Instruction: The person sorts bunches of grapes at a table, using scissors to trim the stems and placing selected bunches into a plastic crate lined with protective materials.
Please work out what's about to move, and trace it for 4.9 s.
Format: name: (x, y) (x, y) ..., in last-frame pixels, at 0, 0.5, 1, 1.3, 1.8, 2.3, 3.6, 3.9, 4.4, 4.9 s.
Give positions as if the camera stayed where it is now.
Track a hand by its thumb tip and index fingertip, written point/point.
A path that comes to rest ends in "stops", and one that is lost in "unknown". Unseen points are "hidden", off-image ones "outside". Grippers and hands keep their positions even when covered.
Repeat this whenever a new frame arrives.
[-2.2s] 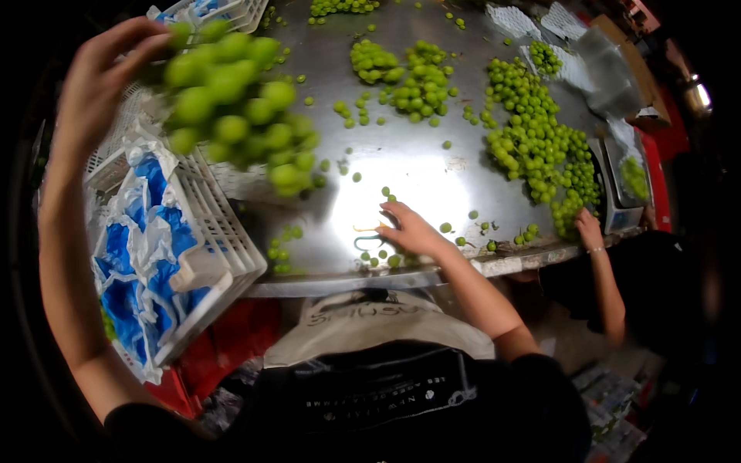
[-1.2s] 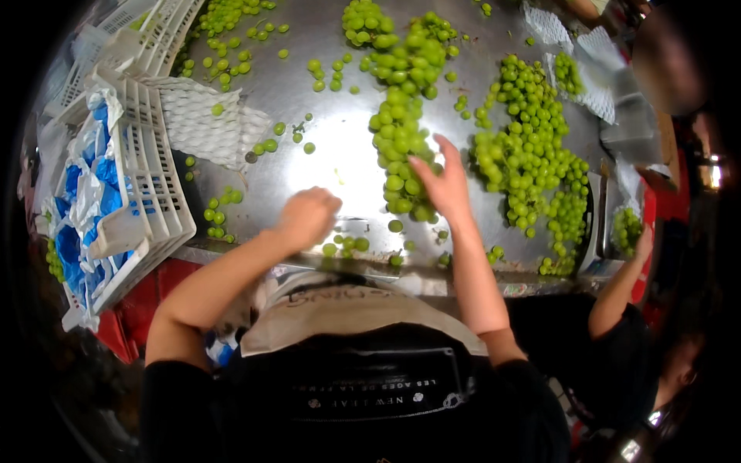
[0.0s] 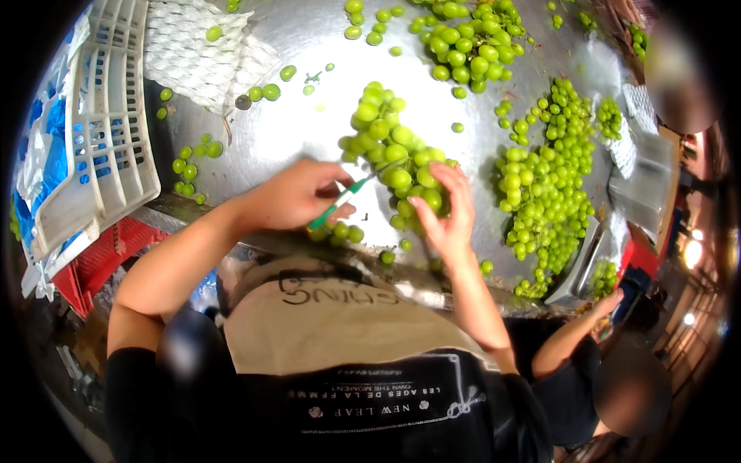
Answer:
large green grape bunch: (396, 156) (398, 159) (410, 171) (415, 168) (412, 161) (408, 143) (411, 170) (430, 188) (447, 233) (455, 159)
small green grape bunch: hidden hidden hidden hidden hidden hidden hidden hidden (412, 146) (370, 88)
green and yellow scissors: (345, 197) (337, 192) (365, 173) (386, 183) (394, 188) (403, 192) (300, 186) (293, 193) (278, 207) (278, 207)
left hand: (352, 210)/(353, 199) (347, 207)/(349, 194) (390, 168)/(372, 182) (414, 179)/(391, 193) (419, 178)/(404, 200) (428, 170)/(417, 192) (290, 202)/(280, 185) (334, 198)/(330, 171) (409, 209)/(440, 168) (344, 112)/(389, 91)
right hand: (415, 200)/(434, 173) (434, 181)/(449, 167) (437, 183)/(447, 167) (426, 196)/(437, 181) (423, 198)/(435, 184) (379, 217)/(412, 147) (455, 216)/(455, 221) (469, 230)/(481, 241) (486, 232)/(513, 245) (490, 172)/(501, 186)

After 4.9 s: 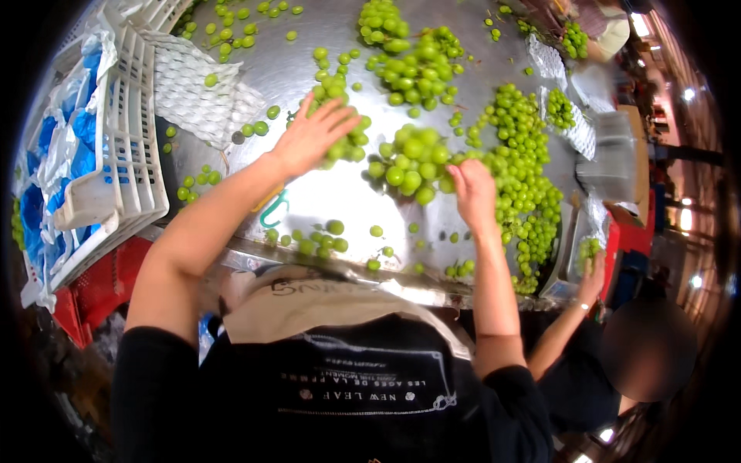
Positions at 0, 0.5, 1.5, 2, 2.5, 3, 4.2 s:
large green grape bunch: (415, 162) (375, 172) (375, 168) (378, 168) (378, 168) (378, 168) (428, 172)
small green grape bunch: (339, 118) (329, 104) stops
green and yellow scissors: (276, 206) (282, 194) (377, 216) (369, 218) (363, 224) (364, 226) hidden
left hand: (321, 141)/(355, 118) (267, 215)/(268, 187) (382, 218)/(376, 225) (378, 219)/(372, 232) (364, 223)/(361, 236) (360, 230)/(353, 232) (372, 163)/(386, 136)
right hand: (447, 169)/(459, 179) (412, 189)/(409, 197) (415, 198)/(408, 204) (389, 204)/(360, 222) (356, 217)/(346, 224) (352, 226)/(346, 230) (430, 159)/(408, 146)

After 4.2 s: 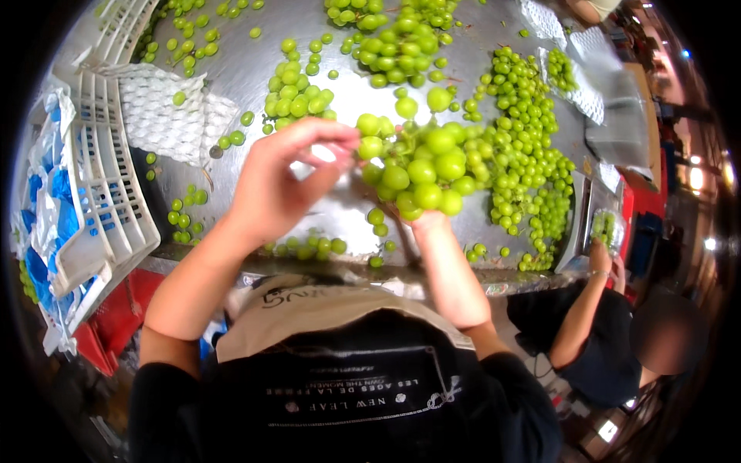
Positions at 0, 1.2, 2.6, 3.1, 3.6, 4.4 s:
large green grape bunch: (419, 162) (414, 209) (421, 217) (411, 205) (417, 194) (406, 188)
left hand: (346, 170)/(357, 137) (385, 166)/(399, 126) (383, 207)/(380, 198) (381, 192)/(360, 190) (354, 198)/(364, 184) (351, 144)/(384, 81)
right hand: (421, 146)/(395, 133) (413, 168)/(376, 155) (397, 232)/(361, 199) (409, 196)/(361, 175) (436, 185)/(388, 169) (440, 171)/(372, 160)

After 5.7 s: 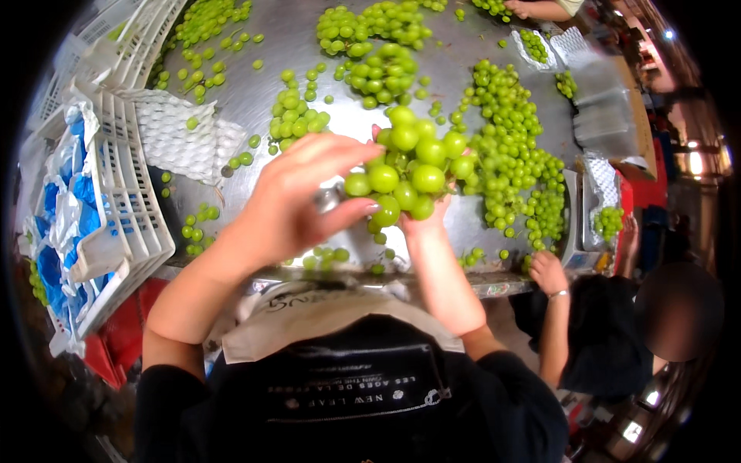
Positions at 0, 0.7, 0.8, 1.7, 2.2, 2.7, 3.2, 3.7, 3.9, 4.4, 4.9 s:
large green grape bunch: (408, 164) (398, 168) (397, 167) (355, 148) (355, 148) (378, 155) (403, 149) (433, 171) (504, 182) (533, 188) (515, 199)
left hand: (364, 194)/(374, 148) (352, 192)/(353, 143) (351, 190)/(350, 148) (340, 133)/(361, 101) (307, 111)/(362, 120) (305, 146)/(309, 141) (365, 197)/(361, 185) (358, 183)/(358, 160) (321, 168)/(328, 149) (266, 144)/(265, 131) (277, 124)/(274, 124)
right hand: (470, 154)/(401, 120) (440, 149)/(399, 130) (439, 149)/(402, 130) (469, 147)/(383, 138) (445, 147)/(379, 124) (425, 146)/(384, 128) (436, 149)/(412, 132) (440, 174)/(424, 155) (510, 184)/(496, 164) (557, 198)/(560, 201) (369, 129)/(385, 106)

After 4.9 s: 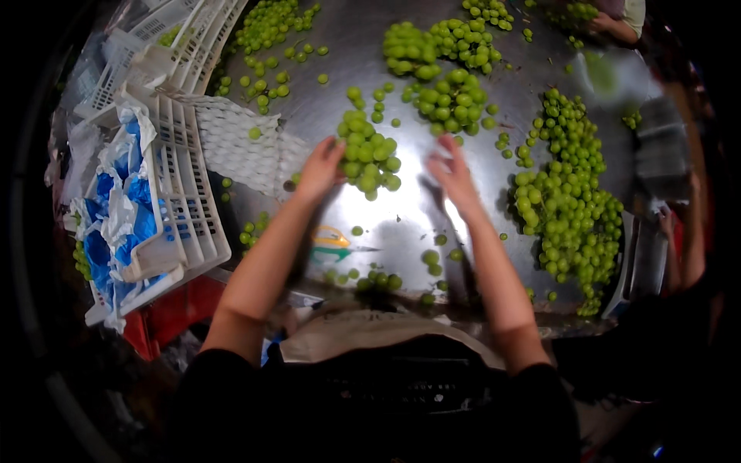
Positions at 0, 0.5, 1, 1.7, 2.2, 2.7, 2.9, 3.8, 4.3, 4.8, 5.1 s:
small green grape bunch: (368, 156) (394, 183) (426, 221) (438, 274) (441, 273) (445, 252) (440, 267) (410, 262) (390, 215) (427, 195) (443, 178)
left hand: (341, 146)/(338, 143) (352, 152)/(358, 144) (356, 185)/(391, 161) (402, 296)/(420, 252) (396, 306)/(404, 305) (343, 236)/(352, 167) (366, 229)/(388, 188) (364, 274)/(418, 191) (349, 198)/(406, 194) (384, 192)/(401, 168) (418, 234)/(405, 191)
right hand: (434, 159)/(451, 133) (426, 169)/(388, 169) (492, 173)/(413, 186) (474, 244)/(425, 205) (486, 233)/(431, 202) (499, 240)/(438, 191) (486, 264)/(432, 196) (488, 203)/(400, 219) (430, 238)/(435, 192) (478, 174)/(434, 154) (498, 180)/(459, 146)

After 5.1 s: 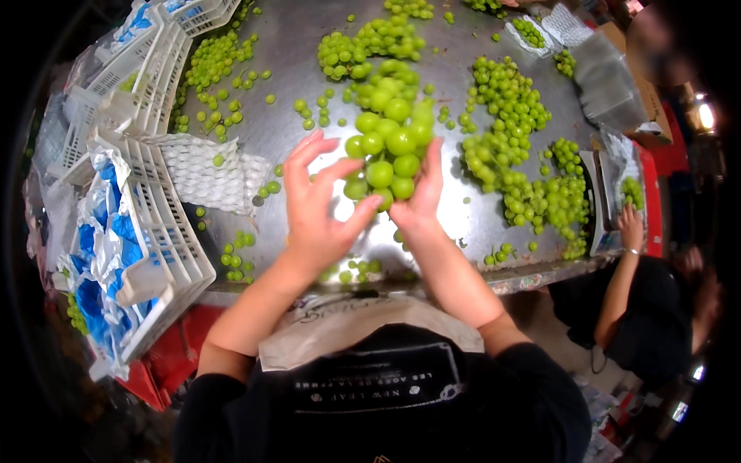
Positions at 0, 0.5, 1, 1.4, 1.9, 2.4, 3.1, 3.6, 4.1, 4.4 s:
small green grape bunch: (389, 148) (385, 136) (386, 148) (370, 137) (389, 154) (396, 153) (389, 159) (400, 163) (381, 175) (379, 175)
left hand: (375, 196)/(353, 158) (378, 172)/(362, 162) (367, 171)/(357, 154) (322, 134)/(343, 110) (337, 141)/(364, 129) (335, 145)/(369, 149) (369, 214)/(361, 187) (361, 216)/(356, 189) (372, 198)/(352, 137) (372, 199)/(354, 143)
right hand: (438, 138)/(399, 122) (411, 145)/(420, 123) (416, 137)/(423, 117) (389, 146)/(428, 101) (454, 123)/(393, 111) (470, 131)/(413, 112) (438, 140)/(401, 126) (450, 144)/(411, 126) (397, 152)/(400, 142) (384, 156)/(401, 140)

